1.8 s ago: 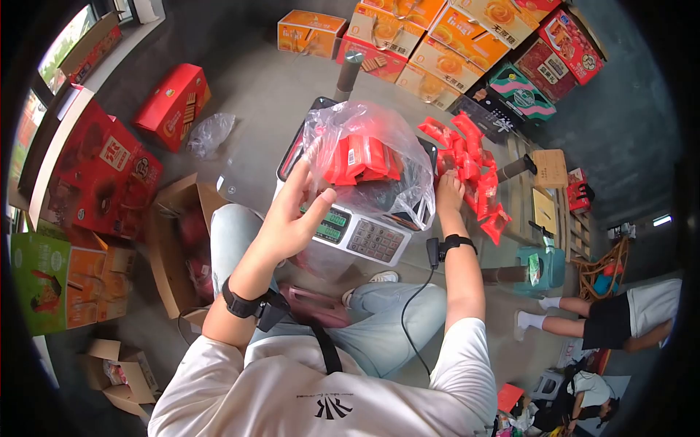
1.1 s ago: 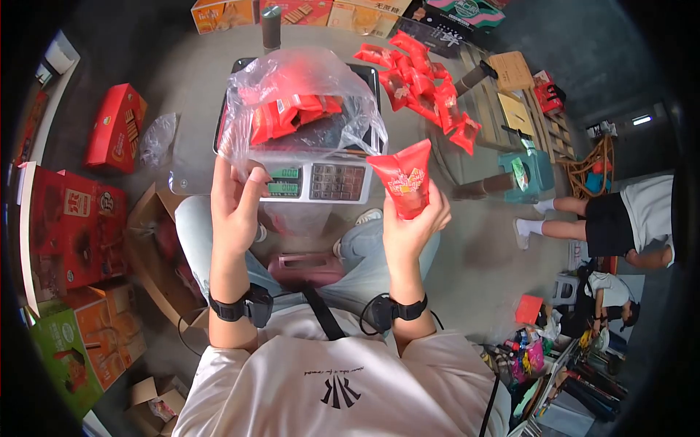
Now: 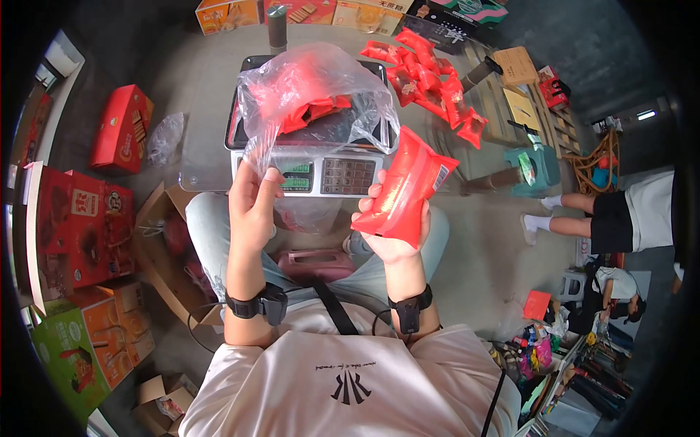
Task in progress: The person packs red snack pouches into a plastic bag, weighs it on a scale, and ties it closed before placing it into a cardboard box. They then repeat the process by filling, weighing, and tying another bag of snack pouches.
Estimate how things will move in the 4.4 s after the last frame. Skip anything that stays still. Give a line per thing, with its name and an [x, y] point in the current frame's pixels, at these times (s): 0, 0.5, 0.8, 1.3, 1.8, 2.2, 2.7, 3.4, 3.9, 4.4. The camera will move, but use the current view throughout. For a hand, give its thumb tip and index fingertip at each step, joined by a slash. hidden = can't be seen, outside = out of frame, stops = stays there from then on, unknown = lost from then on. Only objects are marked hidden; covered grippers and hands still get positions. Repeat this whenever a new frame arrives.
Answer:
clear plastic bag of red snack pouches: [312, 101] [300, 100] [289, 92] [292, 89] [289, 92] [296, 81] [305, 87] [313, 97] [321, 101] [320, 100]
red snack pouch: [406, 188] [342, 163] [339, 109] [342, 88] [355, 99] stops
red snack pouch: hidden hidden hidden hidden hidden [400, 80] [403, 121] [413, 175] [369, 182] [366, 176]
left hand: [272, 172]/[271, 149] [261, 166]/[249, 135] [276, 146]/[247, 105] [247, 135]/[219, 98] [246, 144]/[224, 108] [236, 157]/[211, 111] [258, 166]/[233, 118] [253, 184]/[228, 134] [243, 197]/[234, 141] [236, 195]/[235, 141]
right hand: [432, 202]/[383, 173] [328, 180]/[342, 156] [324, 114]/[346, 109] [353, 88]/[367, 75] [402, 102]/[415, 88] [394, 104]/[397, 91] [398, 138]/[406, 135] [433, 186]/[392, 157] [392, 199]/[356, 168] [363, 199]/[369, 164]

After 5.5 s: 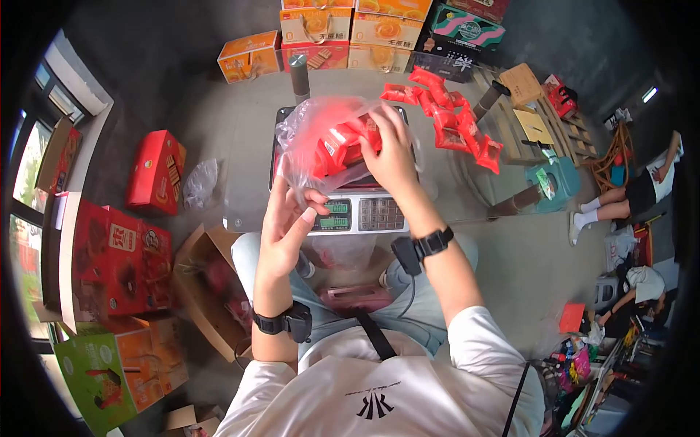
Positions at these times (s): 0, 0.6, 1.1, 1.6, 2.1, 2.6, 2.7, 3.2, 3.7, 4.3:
clear plastic bag of red snack pouches: [334, 142] [346, 133] [349, 115] [363, 165] [357, 166] [354, 164] [356, 163] [355, 165] [361, 168] [361, 170]
red snack pouch: [450, 139] [450, 139] [450, 139] [450, 139] [450, 139] [450, 139] [450, 139] [450, 139] [446, 134] [437, 159]
left hand: [314, 212]/[288, 160] [247, 148]/[247, 162] [263, 36]/[263, 36] [331, 170]/[331, 163] [350, 214]/[341, 181] [278, 186]/[247, 163] [273, 183]/[242, 160] [263, 230]/[250, 179] [287, 244]/[281, 253] [293, 241]/[296, 249]
right hand: [363, 142]/[375, 112] [456, 96]/[446, 98] [421, 33]/[420, 38] [419, 166]/[408, 162] [382, 206]/[387, 200] [470, 188]/[476, 188] [477, 192]/[481, 188] [491, 196]/[492, 186] [445, 145]/[452, 126] [442, 173]/[447, 157]

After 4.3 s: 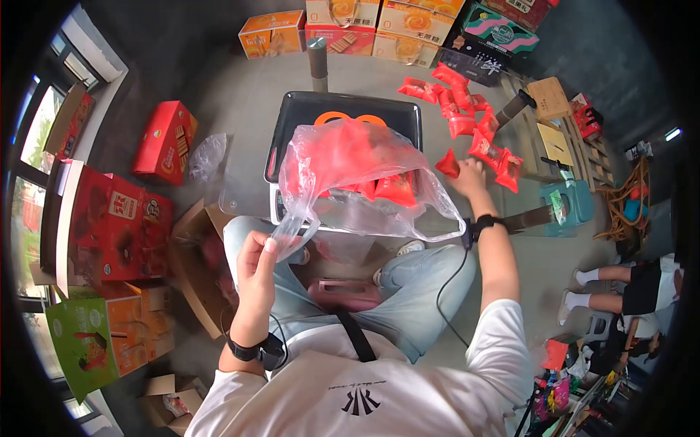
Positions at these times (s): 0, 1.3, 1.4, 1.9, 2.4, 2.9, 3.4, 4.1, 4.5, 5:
clear plastic bag of red snack pouches: [355, 173] [347, 175] [342, 173] [354, 166] [354, 138] [351, 133] [360, 130] [357, 133] [351, 132] [356, 139]
red snack pouch: [448, 165] [366, 232] [361, 229] [337, 153] [330, 135] [347, 150] stops
red snack pouch: [509, 170] [509, 170] [509, 170] [509, 170] [509, 170] [509, 170] [510, 165] [493, 176] [472, 198] [431, 226]
left hand: [271, 241]/[274, 250] [284, 233]/[280, 211] [285, 225]/[280, 197] [295, 190]/[290, 144] [303, 170]/[298, 129] [291, 187]/[278, 151] [297, 192]/[289, 166] [307, 202]/[301, 176] [300, 202]/[291, 182] [250, 192]/[256, 191]
right hand: [451, 180]/[460, 163] [389, 210]/[360, 209] [377, 210]/[349, 209] [333, 178]/[365, 135] [330, 162]/[327, 121] [471, 176]/[479, 170] [492, 173]/[510, 164] [489, 191]/[503, 179] [457, 205]/[476, 197] [453, 220]/[419, 192]

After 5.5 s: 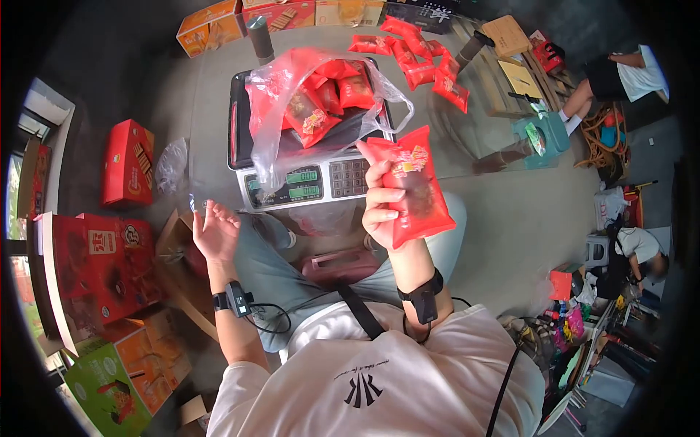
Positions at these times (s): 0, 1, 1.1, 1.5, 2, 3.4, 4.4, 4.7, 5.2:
clear plastic bag of red snack pouches: [312, 101] [297, 97] [290, 96] [294, 98] [298, 93] [314, 113] [321, 115] stops
red snack pouch: [409, 186] [346, 107] [331, 93] [329, 108] [342, 103] hidden hidden hidden hidden
left hand: [196, 212]/[209, 202] [261, 164]/[272, 175] [240, 160]/[256, 161] [252, 142]/[271, 139] [251, 145]/[261, 139] [258, 130]/[257, 124] [321, 156]/[326, 155] [318, 164]/[322, 163] [321, 183]/[325, 175]
right hand: [412, 164]/[362, 145] [333, 112]/[366, 79] [323, 106]/[354, 70] [327, 116]/[359, 75] [363, 102]/[397, 88] [396, 114]/[385, 100] [327, 177]/[331, 167] [326, 180]/[334, 171] [344, 161]/[346, 158]

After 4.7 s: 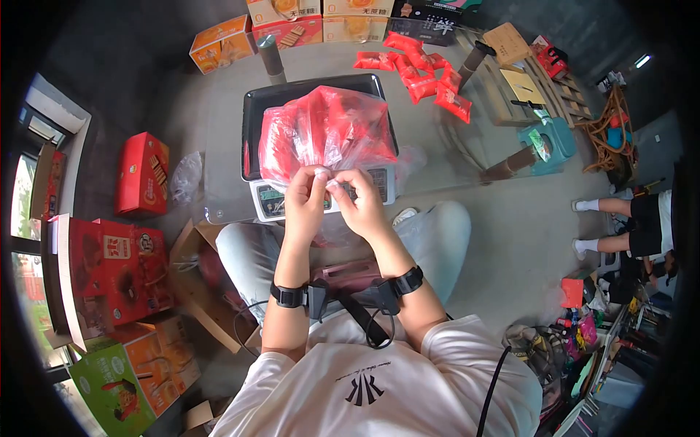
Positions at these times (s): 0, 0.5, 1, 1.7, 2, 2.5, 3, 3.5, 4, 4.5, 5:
clear plastic bag of red snack pouches: [326, 133] [326, 132] [327, 134] [328, 134] [328, 134] [323, 130] [310, 124] [314, 127] [314, 129] [312, 122] [311, 113]
left hand: [322, 175]/[326, 174] [325, 192]/[329, 184] [312, 194]/[317, 186] [324, 185]/[322, 180] [318, 181]/[317, 176] [270, 160]/[265, 159] [256, 99]/[262, 101] [251, 114]/[254, 117] [263, 137]/[269, 139] [307, 148]/[285, 118] [313, 148]/[291, 111]
right hand: [330, 189]/[337, 181] [345, 171]/[348, 168] [337, 172]/[344, 170] [336, 207]/[338, 192] [332, 198]/[339, 191] [371, 161]/[369, 149] [364, 99]/[352, 122] [356, 132]/[367, 135] [357, 149]/[374, 129] [348, 135]/[360, 107] [346, 140]/[375, 104]

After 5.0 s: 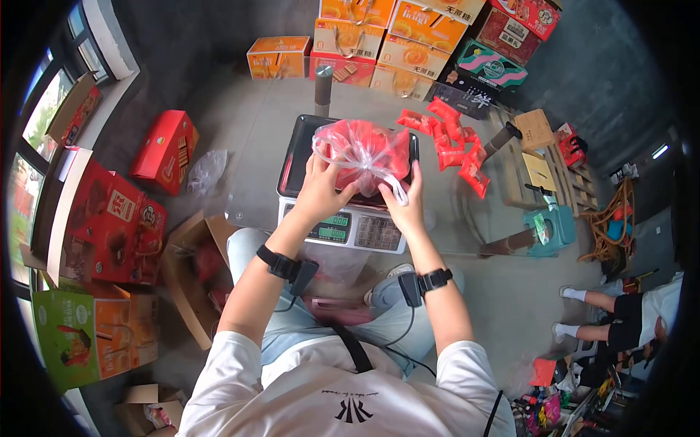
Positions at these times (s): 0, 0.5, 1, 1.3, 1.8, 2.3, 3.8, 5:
clear plastic bag of red snack pouches: [361, 155] [367, 155] [366, 153] [292, 164] [176, 285] [208, 276] hidden hidden
bundle of empty clear plastic bags: [337, 263] [337, 263] [337, 263] [337, 263] [337, 263] [337, 263] [331, 275] [337, 249]
left hand: [355, 186]/[347, 148] [370, 188]/[353, 148] [357, 173]/[362, 163] [257, 149]/[257, 146] [164, 283]/[161, 282] [197, 276]/[197, 278] [241, 246]/[246, 245] [292, 229]/[295, 223]
right hand: [382, 187]/[414, 164] [465, 252]/[474, 248] [463, 249]/[466, 247] [458, 247]/[460, 245] [452, 244]/[453, 243] [444, 248]/[448, 247] [368, 289]/[372, 283] [393, 285]/[391, 279]

